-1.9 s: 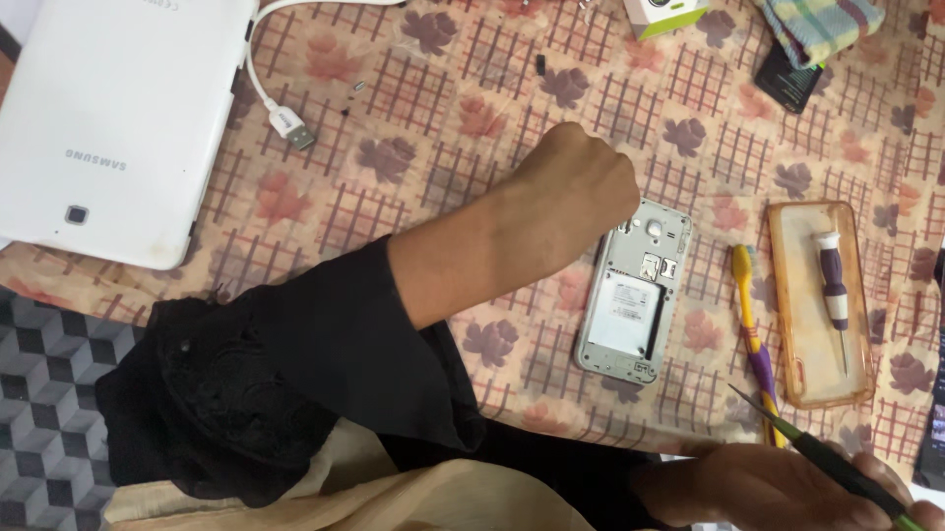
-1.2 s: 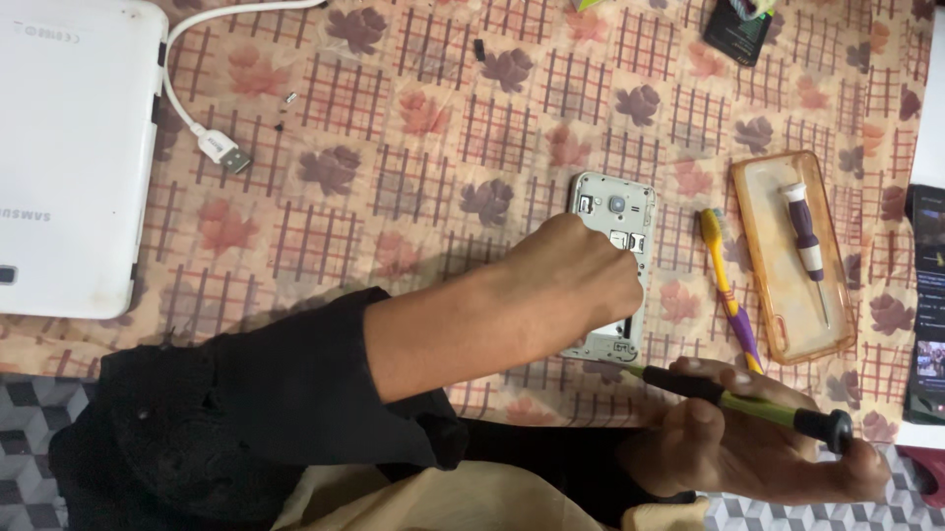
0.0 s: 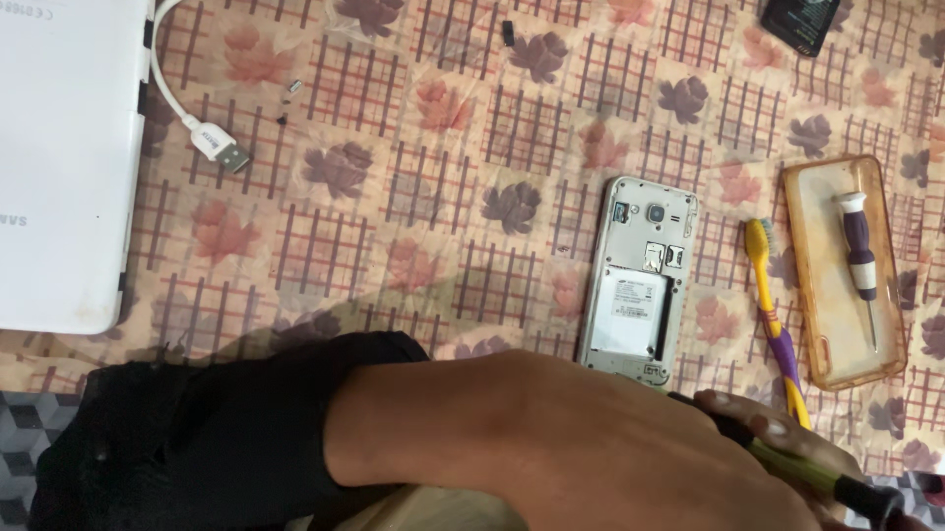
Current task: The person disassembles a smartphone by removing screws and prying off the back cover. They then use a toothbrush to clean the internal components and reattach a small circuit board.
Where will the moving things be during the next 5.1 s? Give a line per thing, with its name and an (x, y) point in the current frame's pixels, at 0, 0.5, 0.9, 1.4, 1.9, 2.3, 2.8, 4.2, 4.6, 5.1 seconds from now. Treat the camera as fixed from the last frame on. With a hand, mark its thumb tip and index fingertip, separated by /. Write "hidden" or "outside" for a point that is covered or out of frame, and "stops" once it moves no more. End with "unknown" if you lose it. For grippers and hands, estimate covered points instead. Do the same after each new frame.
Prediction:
green and black screwdriver: (760, 447) (795, 486) (761, 455) (748, 447) (734, 446) (740, 454) (727, 448) (740, 429) (742, 427) (731, 425)
left hand: outside outside (664, 420)/(649, 408) (575, 382)/(582, 368) (572, 361)/(578, 357) (584, 356)/(584, 358) (577, 356)/(580, 359) (577, 346)/(576, 345) stops
right hand: (765, 421)/(712, 410) (839, 484)/(740, 437) (891, 515)/(765, 454) (732, 459)/(842, 462) (718, 458)/(858, 493) (730, 457)/(856, 490) (710, 463)/(852, 506) (722, 458)/(871, 480) (721, 432)/(864, 468) (713, 427)/(865, 480)

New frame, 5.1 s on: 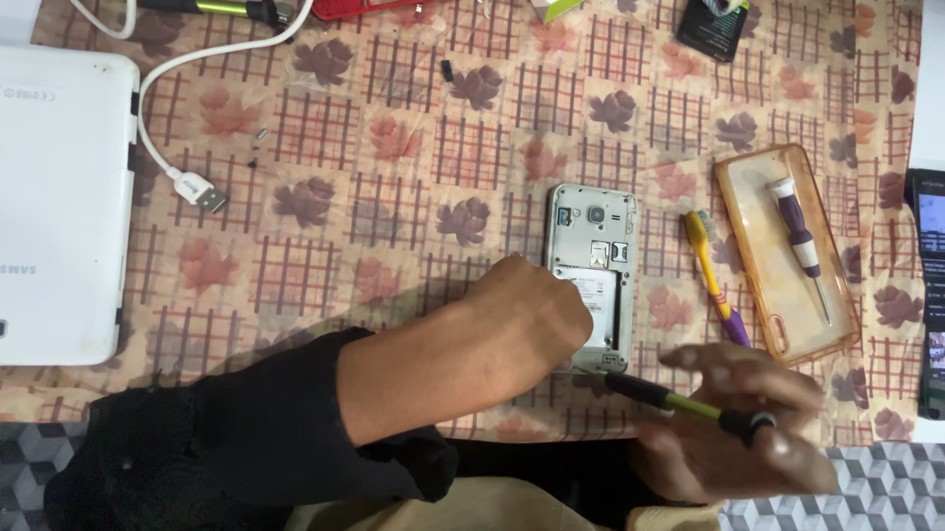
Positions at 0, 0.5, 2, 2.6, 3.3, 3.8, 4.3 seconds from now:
green and black screwdriver: (667, 398) (678, 404) (684, 393) (742, 422) (707, 401) (669, 407) (667, 416)
left hand: (536, 345)/(535, 345) (535, 342)/(531, 344) (535, 342)/(538, 342) (579, 325)/(596, 325) (496, 234)/(510, 248) (530, 316)/(534, 314) (535, 327)/(542, 318)
right hand: (656, 403)/(779, 429) (677, 414)/(788, 432) (672, 397)/(805, 417) (731, 404)/(889, 496) (710, 386)/(860, 445) (780, 436)/(651, 395) (779, 458)/(657, 401)

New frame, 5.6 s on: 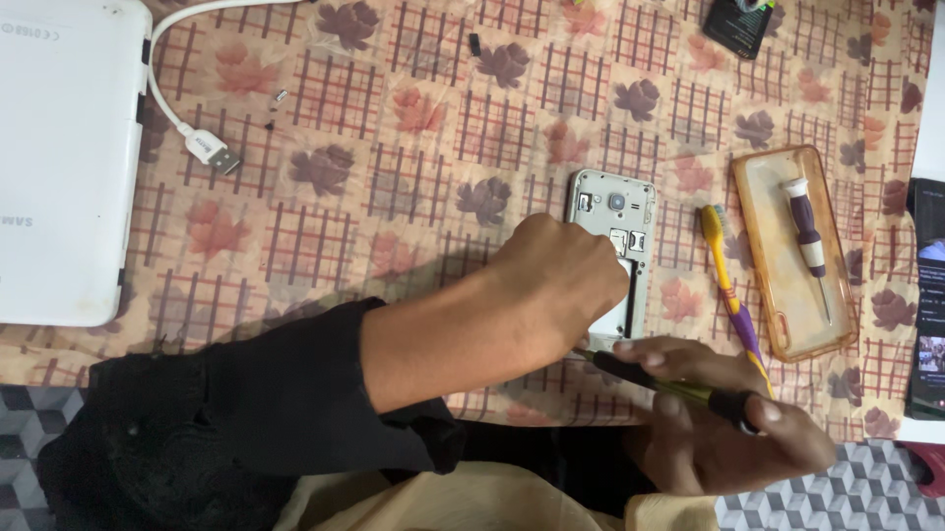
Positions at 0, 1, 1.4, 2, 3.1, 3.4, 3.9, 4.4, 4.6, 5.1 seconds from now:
green and black screwdriver: (659, 383) (658, 387) (650, 361) (646, 358) (648, 366) (651, 370) (658, 351) (648, 366) (651, 372) (780, 387)
left hand: (552, 313)/(557, 309) (549, 316)/(556, 315) (567, 323)/(566, 318) (563, 308)/(556, 307) (562, 315)/(557, 310) (567, 325)/(562, 310) (558, 321)/(556, 309) (556, 324)/(553, 315) (558, 321)/(549, 315) (555, 252)/(554, 252)
right hand: (655, 399)/(761, 405) (663, 399)/(767, 410) (659, 379)/(712, 392) (631, 372)/(736, 361) (652, 386)/(743, 376) (651, 381)/(759, 380) (634, 369)/(756, 364) (628, 384)/(754, 378) (642, 399)/(750, 380) (790, 386)/(880, 449)

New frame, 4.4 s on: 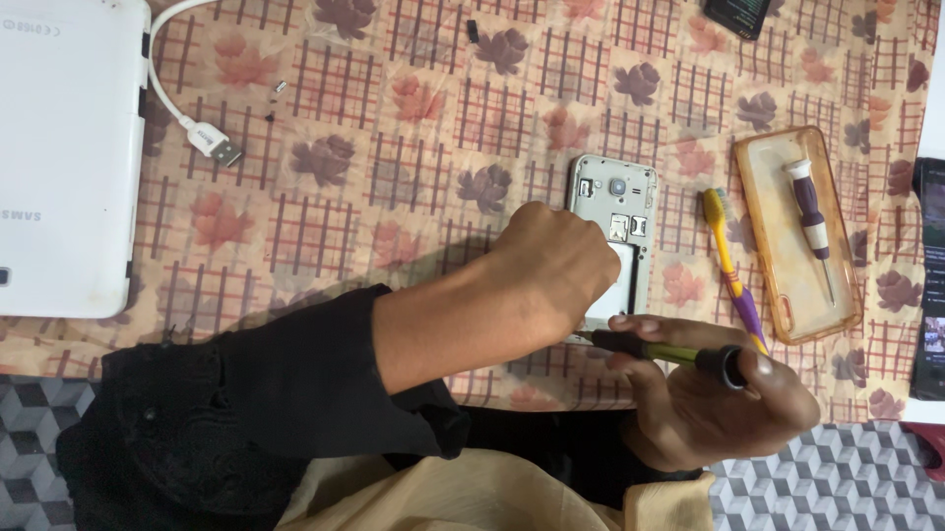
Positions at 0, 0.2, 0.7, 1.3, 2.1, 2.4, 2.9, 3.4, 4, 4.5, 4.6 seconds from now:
green and black screwdriver: (650, 348) (653, 354) (792, 373) (716, 292) hidden hidden (724, 292) stops
smartphone body: (622, 252) (622, 252) (622, 252) (625, 265) (685, 272) (686, 280) (650, 275) (641, 267) stops
silver phone back frame: (613, 218) (613, 218) (613, 218) (623, 219) (686, 231) (689, 239) (642, 229) (767, 214) (784, 211) (757, 49) (738, 53)
left hand: (558, 309)/(555, 300) (559, 306)/(550, 300) (555, 237)/(554, 236) (598, 272)/(591, 151) (642, 287)/(634, 189) (641, 290)/(633, 216) (615, 272)/(608, 124) (699, 312)/(669, 302) (688, 307)/(677, 289) (644, 126)/(641, 120) (594, 131)/(577, 128)
right hand: (630, 366)/(756, 358) (645, 382)/(753, 360) (793, 366)/(883, 426) (685, 321)/(707, 310) (663, 301)/(715, 282) (657, 293)/(721, 279) (653, 290)/(698, 259) (739, 283)/(781, 278) (753, 283)/(798, 294) (760, 282)/(793, 280) (743, 279)/(775, 277)

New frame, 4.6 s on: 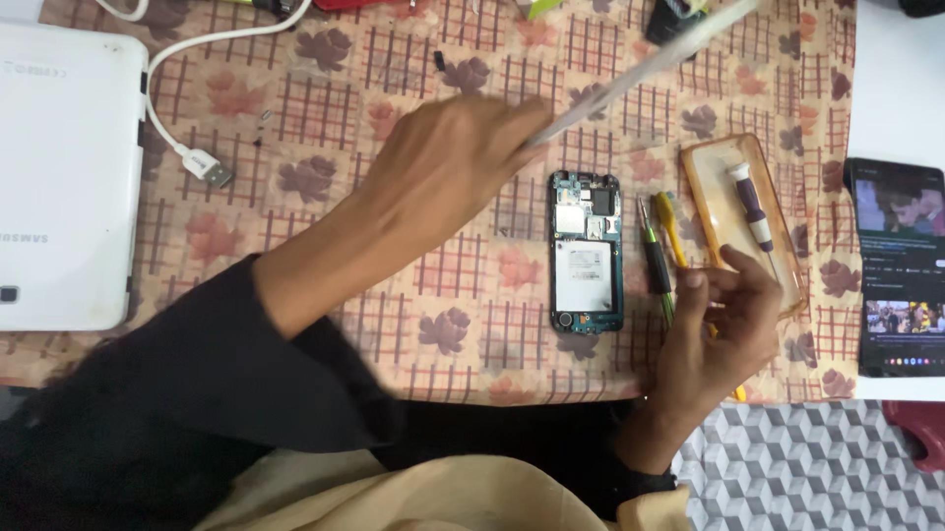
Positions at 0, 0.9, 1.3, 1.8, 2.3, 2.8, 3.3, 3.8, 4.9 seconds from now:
silver phone back frame: (657, 62) (472, 17) (467, 60) (489, 65) stops
yellow and purple toothbrush: (682, 260) (682, 260) (682, 260) (682, 260) (682, 260) (701, 285) (749, 305) (677, 340) (721, 365)
small blue-green circuit board: (586, 211) (586, 211) (586, 211) (586, 211) (602, 226) (614, 231) (612, 320) (597, 308) (597, 308)
left hand: (541, 136)/(527, 135) (447, 112)/(438, 110) (447, 134)/(444, 132) (558, 252)/(552, 198) (521, 241)/(529, 227) (573, 211)/(587, 198) (585, 340)/(578, 278) (575, 334)/(598, 228) (570, 339)/(585, 245)
right hand: (693, 267)/(721, 262) (698, 301)/(700, 293) (603, 341)/(620, 294) (582, 334)/(583, 315) (585, 344)/(583, 315) (664, 328)/(690, 301) (736, 315)/(744, 303) (690, 375)/(659, 332) (718, 398)/(690, 356)

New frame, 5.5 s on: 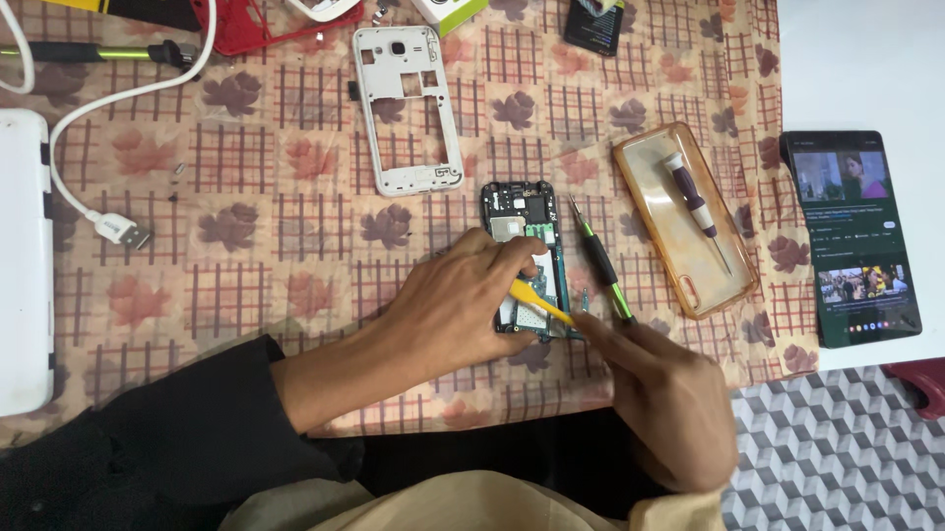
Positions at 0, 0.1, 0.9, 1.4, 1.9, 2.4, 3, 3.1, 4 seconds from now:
yellow and purple toothbrush: (579, 324) (593, 322) (594, 315) (640, 297) (629, 351) (650, 354) (635, 326) (632, 300) (686, 328)
small blue-green circuit board: (540, 311) (540, 311) (538, 303) (595, 283) (605, 263) stops
left hand: (527, 344)/(526, 246) (524, 345)/(520, 251) (530, 314)/(518, 210) (533, 345)/(541, 238) (521, 349)/(506, 321) (518, 354)/(513, 319) (522, 355)/(516, 319) (522, 351)/(514, 320) (497, 328)/(525, 302)
right hand: (616, 358)/(589, 320) (633, 354)/(597, 316) (564, 329)/(581, 282) (625, 297)/(627, 266) (641, 374)/(630, 342) (657, 366)/(643, 333) (638, 342)/(635, 315) (639, 328)/(643, 296) (552, 367)/(554, 322)

